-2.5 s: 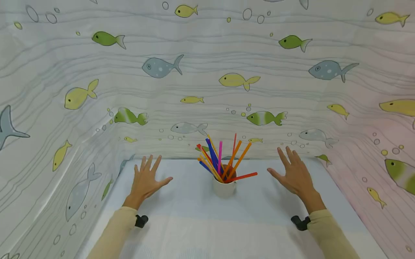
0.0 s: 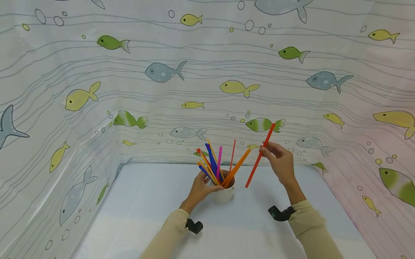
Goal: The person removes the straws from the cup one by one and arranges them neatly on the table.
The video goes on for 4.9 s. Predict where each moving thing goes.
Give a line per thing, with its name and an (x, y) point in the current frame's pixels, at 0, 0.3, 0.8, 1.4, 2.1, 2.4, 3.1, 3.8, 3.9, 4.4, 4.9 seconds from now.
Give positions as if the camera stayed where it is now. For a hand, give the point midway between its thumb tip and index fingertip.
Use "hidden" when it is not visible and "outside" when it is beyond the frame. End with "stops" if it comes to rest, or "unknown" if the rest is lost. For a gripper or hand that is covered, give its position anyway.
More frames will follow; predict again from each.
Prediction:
red straw: (260, 155) (256, 173) (252, 193) (250, 201) (249, 202) stops
orange straw: (237, 168) (237, 168) (237, 168) (237, 168) (237, 168) (237, 168) (237, 168) (238, 164) (240, 162) (255, 153) (260, 166)
right hand: (260, 147) (255, 160) (248, 180) (245, 188) (244, 191) (244, 191) (235, 168) (235, 165) (237, 163) (255, 147) (259, 157)

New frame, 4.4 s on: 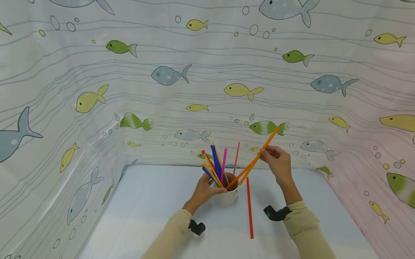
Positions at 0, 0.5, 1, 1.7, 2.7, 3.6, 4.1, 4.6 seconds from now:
orange straw: (259, 155) (264, 169) (259, 193) (254, 202) (253, 205) stops
orange straw: (241, 174) (241, 174) (241, 174) (241, 174) (241, 174) (244, 176) (244, 174) (253, 158)
right hand: (259, 150) (263, 160) (255, 182) (251, 192) (249, 195) (238, 178) (238, 174) (251, 156)

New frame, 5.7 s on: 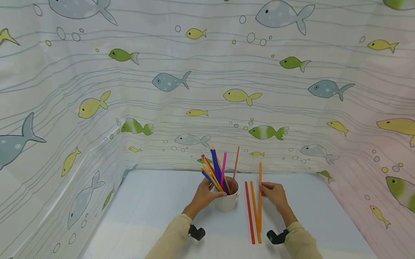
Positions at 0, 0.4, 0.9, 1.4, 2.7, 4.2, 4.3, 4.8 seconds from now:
orange straw: (260, 196) (261, 205) (259, 208) stops
pink straw: (223, 172) (223, 172) (223, 172) (223, 172) (223, 172) (229, 168) (231, 165) (245, 159)
right hand: (257, 186) (256, 195) (255, 198) (254, 199) (232, 174) (224, 171) (226, 169) (242, 159)

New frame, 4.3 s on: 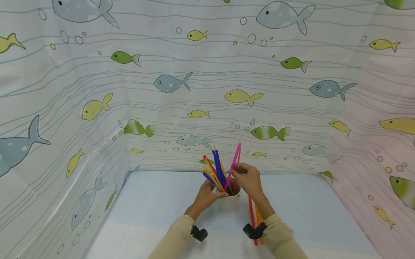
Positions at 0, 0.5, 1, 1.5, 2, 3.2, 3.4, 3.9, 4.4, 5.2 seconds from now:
pink straw: (233, 166) (247, 160) (265, 163) (267, 185) (267, 200) (263, 208) stops
right hand: (228, 170) (244, 159) (261, 162) (264, 178) (263, 192) (259, 202) (259, 202) (253, 182) (229, 176) (217, 179)

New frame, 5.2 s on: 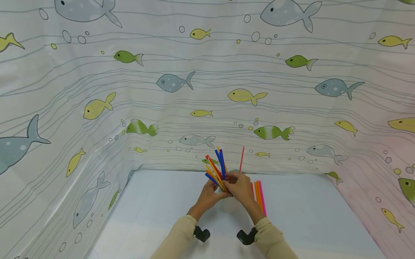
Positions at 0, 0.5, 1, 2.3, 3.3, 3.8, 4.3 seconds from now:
blue straw: (224, 171) (226, 170) (239, 160) (270, 194) (269, 210) (269, 212) (268, 207)
right hand: (220, 179) (221, 176) (234, 162) (266, 186) (263, 202) (263, 204) (263, 193)

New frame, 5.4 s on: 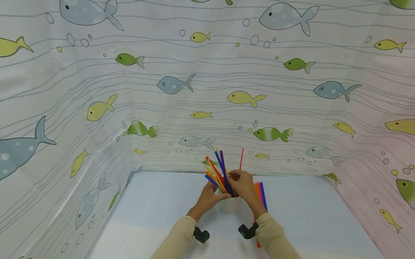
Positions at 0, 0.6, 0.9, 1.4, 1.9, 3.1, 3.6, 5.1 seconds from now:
purple straw: (225, 173) (224, 173) (224, 173) (231, 168) (246, 158) (272, 193) (271, 205) (269, 212)
right hand: (224, 177) (220, 180) (220, 180) (226, 172) (242, 159) (268, 188) (267, 198) (262, 190)

